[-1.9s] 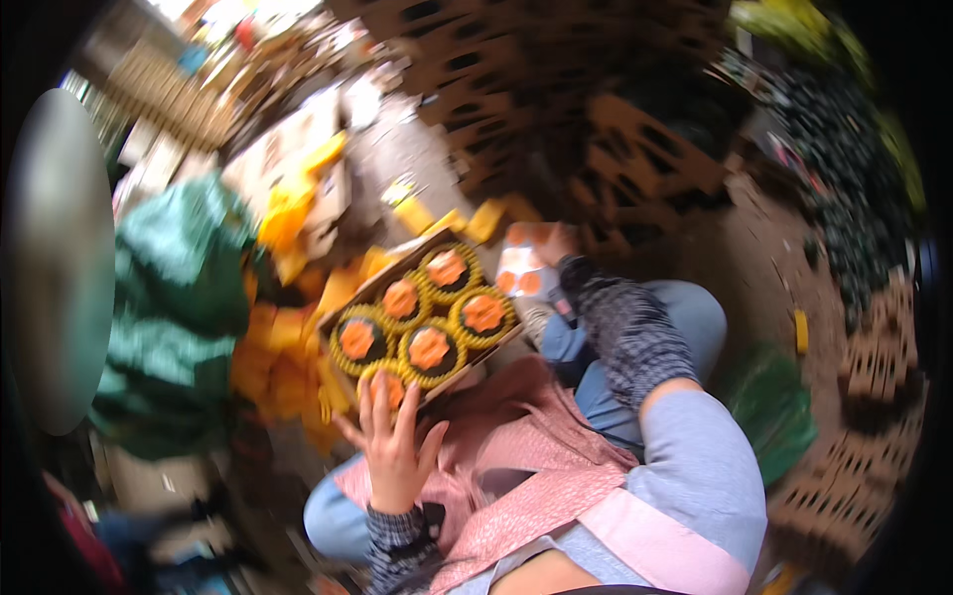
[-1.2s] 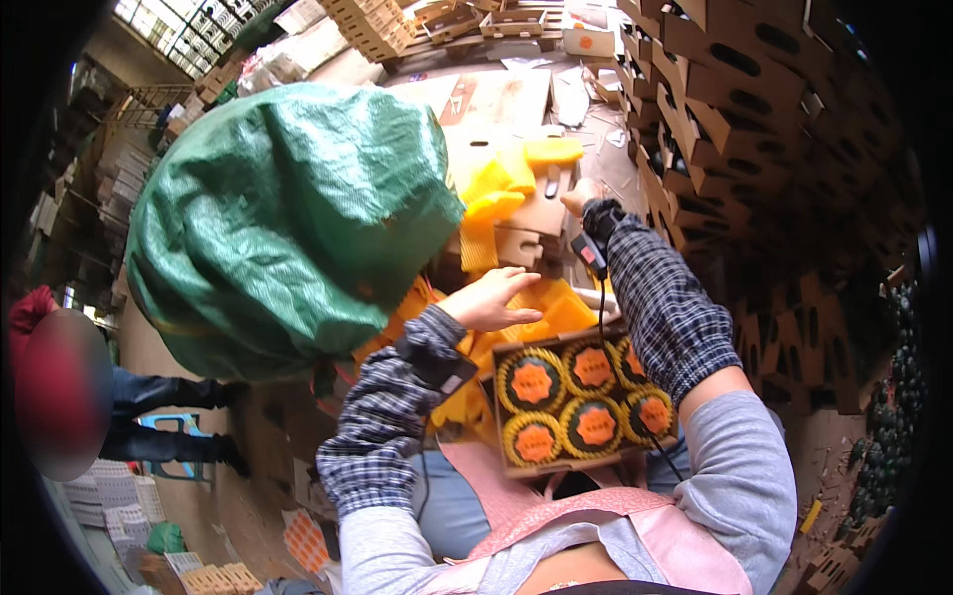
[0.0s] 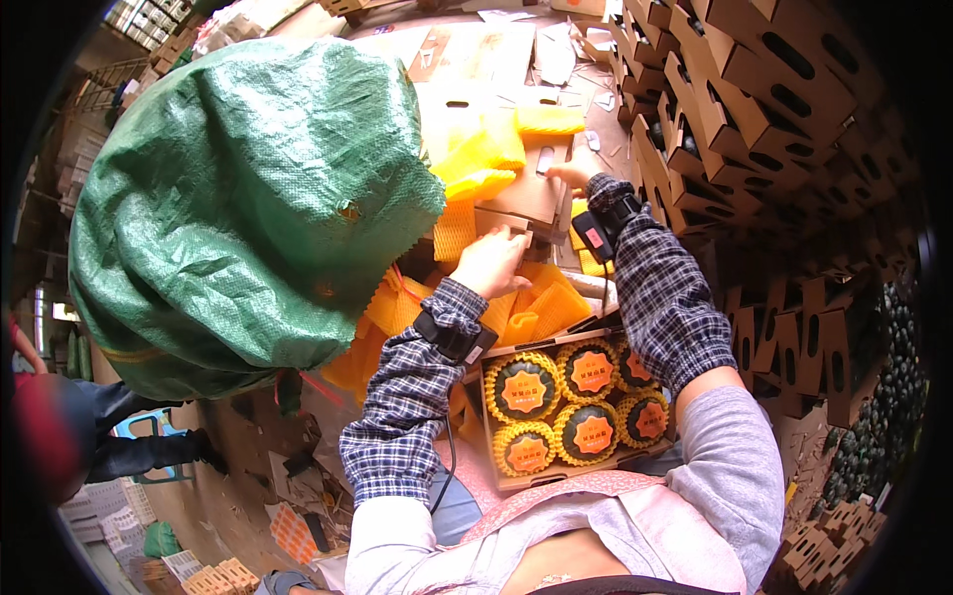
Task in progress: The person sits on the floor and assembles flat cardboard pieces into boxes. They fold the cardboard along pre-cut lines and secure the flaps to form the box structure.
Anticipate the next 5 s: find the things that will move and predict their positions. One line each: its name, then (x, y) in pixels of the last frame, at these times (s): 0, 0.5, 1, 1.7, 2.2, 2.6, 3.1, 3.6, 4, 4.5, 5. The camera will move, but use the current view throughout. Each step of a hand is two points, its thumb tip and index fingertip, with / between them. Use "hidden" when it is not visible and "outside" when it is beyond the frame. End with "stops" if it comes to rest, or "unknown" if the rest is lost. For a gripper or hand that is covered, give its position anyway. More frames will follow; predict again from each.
stack of flat cardboard box blanks: (509, 171) (492, 156) (481, 162) (478, 142) (476, 136) (473, 135) (471, 143) (453, 131) (463, 136) (479, 156) (463, 159)
bunch of yellow foam fruit nets: (474, 161) (507, 185) (471, 217) (457, 195) stops
yellow foam fruit net: (549, 119) (549, 119) (549, 119) (549, 119) (549, 119) (549, 119) (549, 119) (549, 119) (549, 119) (482, 135) (366, 207)
left hand: (526, 286)/(524, 242) (540, 159)/(496, 118) (458, 236)/(446, 210) (541, 220)/(530, 179) (530, 212)/(520, 156) (518, 217)/(506, 163) (538, 196)/(512, 181) (547, 177)/(514, 160) (555, 172)/(522, 157) (510, 168)/(524, 146) (398, 250)/(383, 247)
right hand: (545, 167)/(564, 166) (542, 185)/(554, 187) (544, 177)/(561, 173) (537, 160)/(553, 149) (558, 143)/(534, 137) (535, 168)/(535, 155) (574, 183)/(604, 170) (536, 168)/(547, 164) (551, 153)/(537, 157) (515, 207)/(515, 205) (539, 147)/(538, 147)

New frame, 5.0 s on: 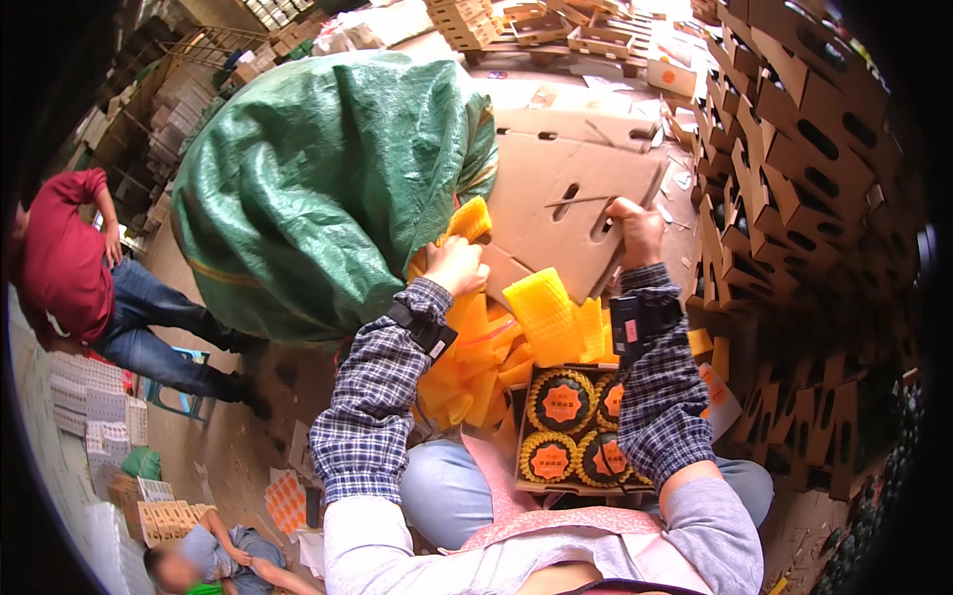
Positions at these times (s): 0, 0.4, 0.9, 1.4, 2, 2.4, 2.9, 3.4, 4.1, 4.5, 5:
stack of flat cardboard box blanks: (554, 201) (591, 117) (812, 151) (660, 247) (589, 359) (587, 370) (595, 329) (602, 284) stops
brown cardboard box with handle slots: hidden hidden hidden hidden (592, 377) (593, 383) (603, 433) (586, 469) (578, 449) (579, 463) (581, 498)
yellow foam fruit net: (468, 222) (490, 247) hidden hidden hidden hidden hidden hidden hidden hidden hidden
left hand: (483, 265)/(471, 261) (510, 258)/(501, 252) (649, 206)/(718, 241) (342, 283)/(371, 268) (516, 377)/(473, 350) (527, 410)/(487, 380) (497, 447)/(486, 423) (492, 560)/(501, 548) (528, 563)/(530, 555) (531, 353)/(531, 338) (549, 398)/(560, 378)
right hand: (614, 203)/(613, 203) (656, 128)/(651, 99) unknown

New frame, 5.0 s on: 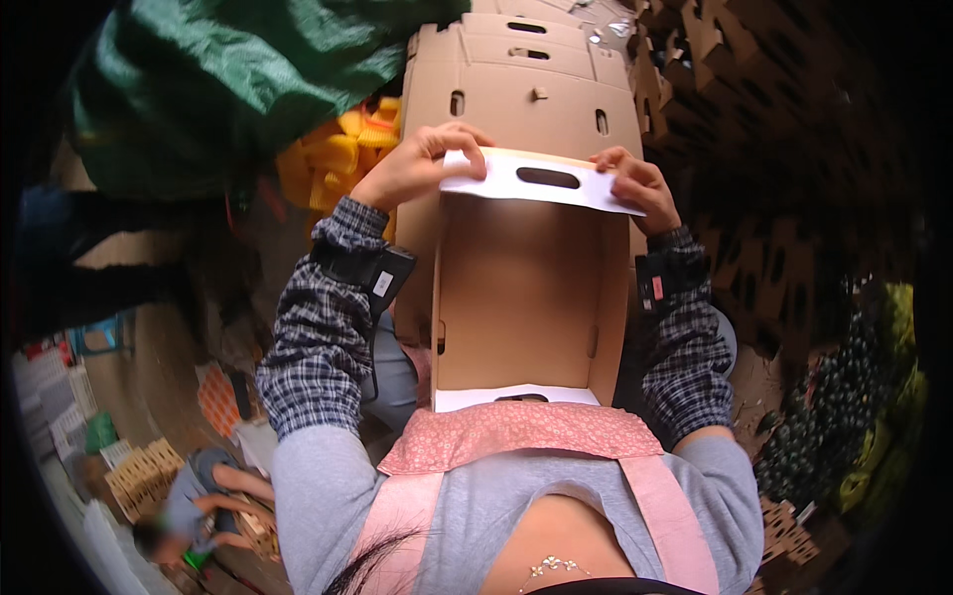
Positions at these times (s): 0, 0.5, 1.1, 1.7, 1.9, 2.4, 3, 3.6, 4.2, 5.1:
stack of flat cardboard box blanks: (524, 104) (524, 104) (524, 104) (527, 171) (527, 175) (528, 164) (534, 29) stops
brown cardboard box with handle slots: (524, 297) (503, 286) (474, 276) (795, 435) (728, 418) stops
brown cardboard box with handle slots: hidden hidden hidden (530, 174) (528, 178) (527, 167) (527, 199) (532, 241) (532, 246) (521, 251)
left hand: (476, 172)/(487, 152) (456, 206)/(468, 150) (445, 161)/(464, 126) (426, 220)/(399, 177) (440, 250)/(397, 200) (452, 250)/(392, 210) (503, 320)/(487, 249) (443, 353)/(426, 354) (407, 352)/(406, 338) (450, 402)/(442, 363)
right hand: (630, 193)/(611, 183) (556, 221)/(561, 168) (539, 140)/(542, 147) (753, 440)/(753, 438) (712, 419)/(697, 417) (600, 226)/(639, 219) (596, 287)/(604, 225) (661, 340)/(667, 347) (657, 339)/(658, 334) (626, 355)/(627, 333)

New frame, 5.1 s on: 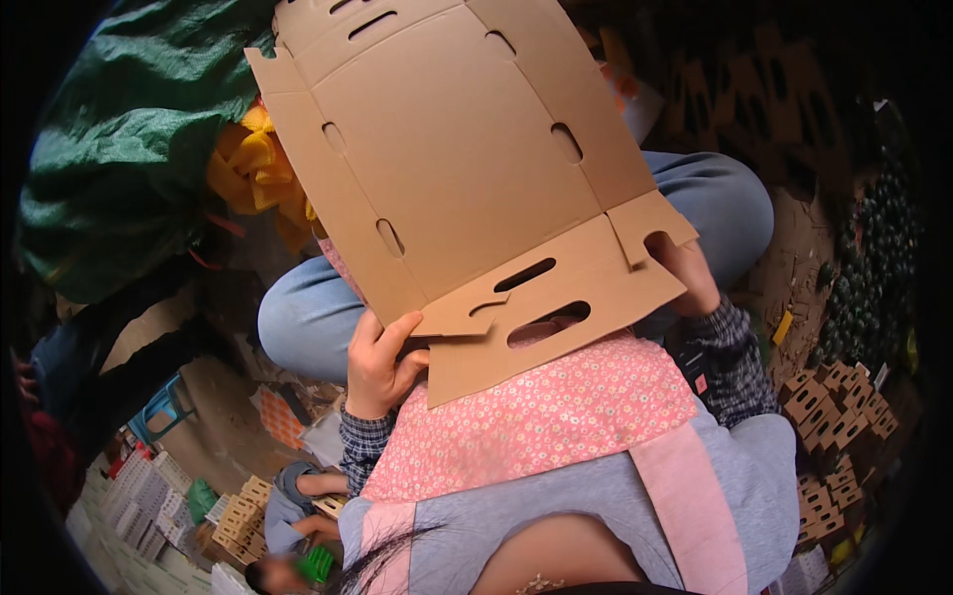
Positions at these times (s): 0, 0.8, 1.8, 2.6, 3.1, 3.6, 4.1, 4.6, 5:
brown cardboard box with handle slots: (454, 156) (467, 141) (472, 105) (461, 107) (466, 83) (464, 163) (480, 182) (481, 179) (474, 192)
left hand: (440, 352)/(417, 312) (435, 322)/(438, 305) (414, 281)/(397, 228) (341, 150)/(325, 94) (429, 239)/(424, 189) (462, 331)/(466, 305) (294, 70)/(312, 63) (321, 72)/(339, 64) (310, 55)/(338, 69)
right hand: (633, 233)/(627, 206) (640, 271)/(639, 261) (747, 142)/(763, 124) (574, 226)/(564, 196) (564, 220)/(563, 175) (579, 293)/(573, 273) outside outside/(526, 2) outside

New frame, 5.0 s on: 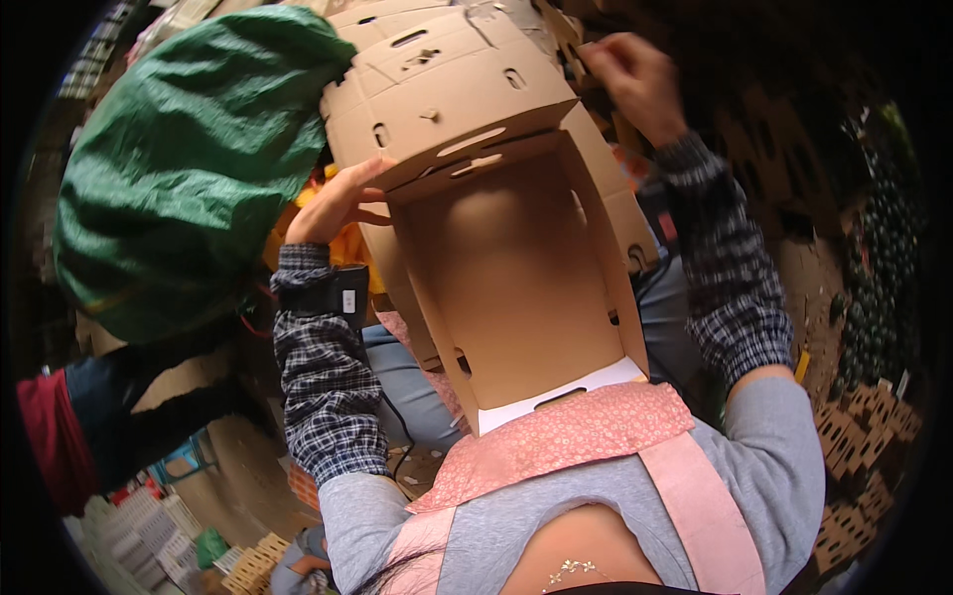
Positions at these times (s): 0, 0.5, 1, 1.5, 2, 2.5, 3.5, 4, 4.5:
left hand: (371, 154)/(391, 166) (378, 141)/(390, 149) (394, 147)/(404, 155) (379, 127)/(401, 153) (346, 122)/(406, 146) (421, 160)/(409, 145) (411, 175)/(401, 156) (404, 222)/(403, 184) (411, 190)/(408, 163)
right hand: (564, 69)/(566, 70) (444, 198)/(447, 183) (448, 170)/(437, 158) (436, 196)/(429, 186) (471, 154)/(472, 135) (435, 107)/(450, 109) (579, 134)/(568, 128) (516, 204)/(512, 169) (513, 169)/(514, 150)

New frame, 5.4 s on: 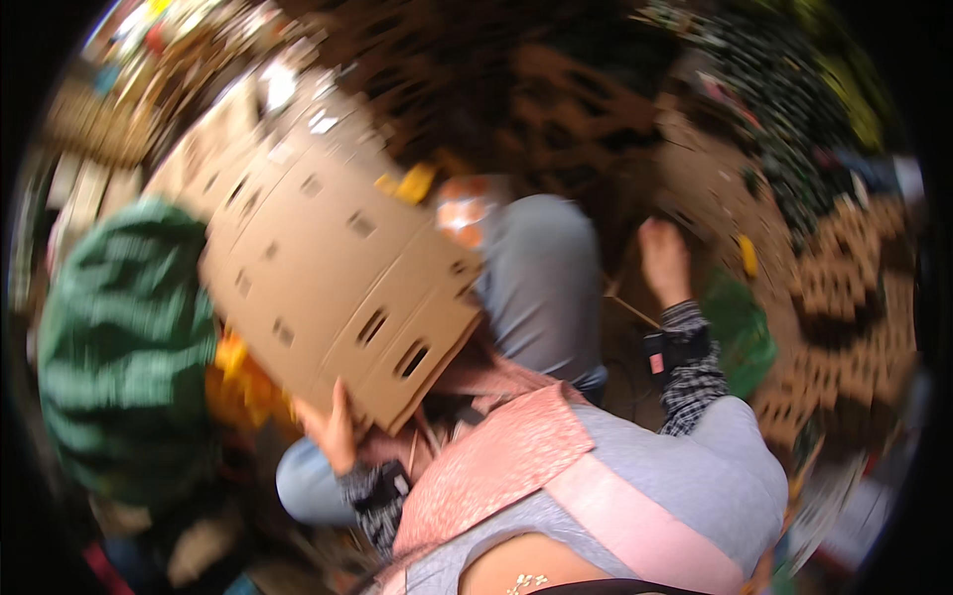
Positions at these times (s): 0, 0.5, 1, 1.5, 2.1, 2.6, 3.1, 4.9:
stack of flat cardboard box blanks: (328, 268) (215, 392) (215, 392) (215, 392) (215, 392) (215, 392) (215, 392) (305, 295)
brown cardboard box with handle slots: (328, 268) (313, 283) (263, 307) (352, 340) (352, 313) (278, 187) (383, 354) (655, 282)
left hand: (341, 384)/(307, 378) (337, 378)/(303, 356) (235, 431)/(230, 420) (397, 474)/(384, 450) (394, 428)/(388, 409) (208, 440)/(208, 397) (277, 356)/(256, 326) (348, 387)/(304, 384)
right hand: (631, 228)/(646, 237) (438, 259)/(434, 220) (453, 232)/(407, 211) (509, 370)/(496, 353) (458, 367)/(445, 362) (365, 239)/(367, 214) (362, 245)/(355, 219) (655, 278)/(649, 297)

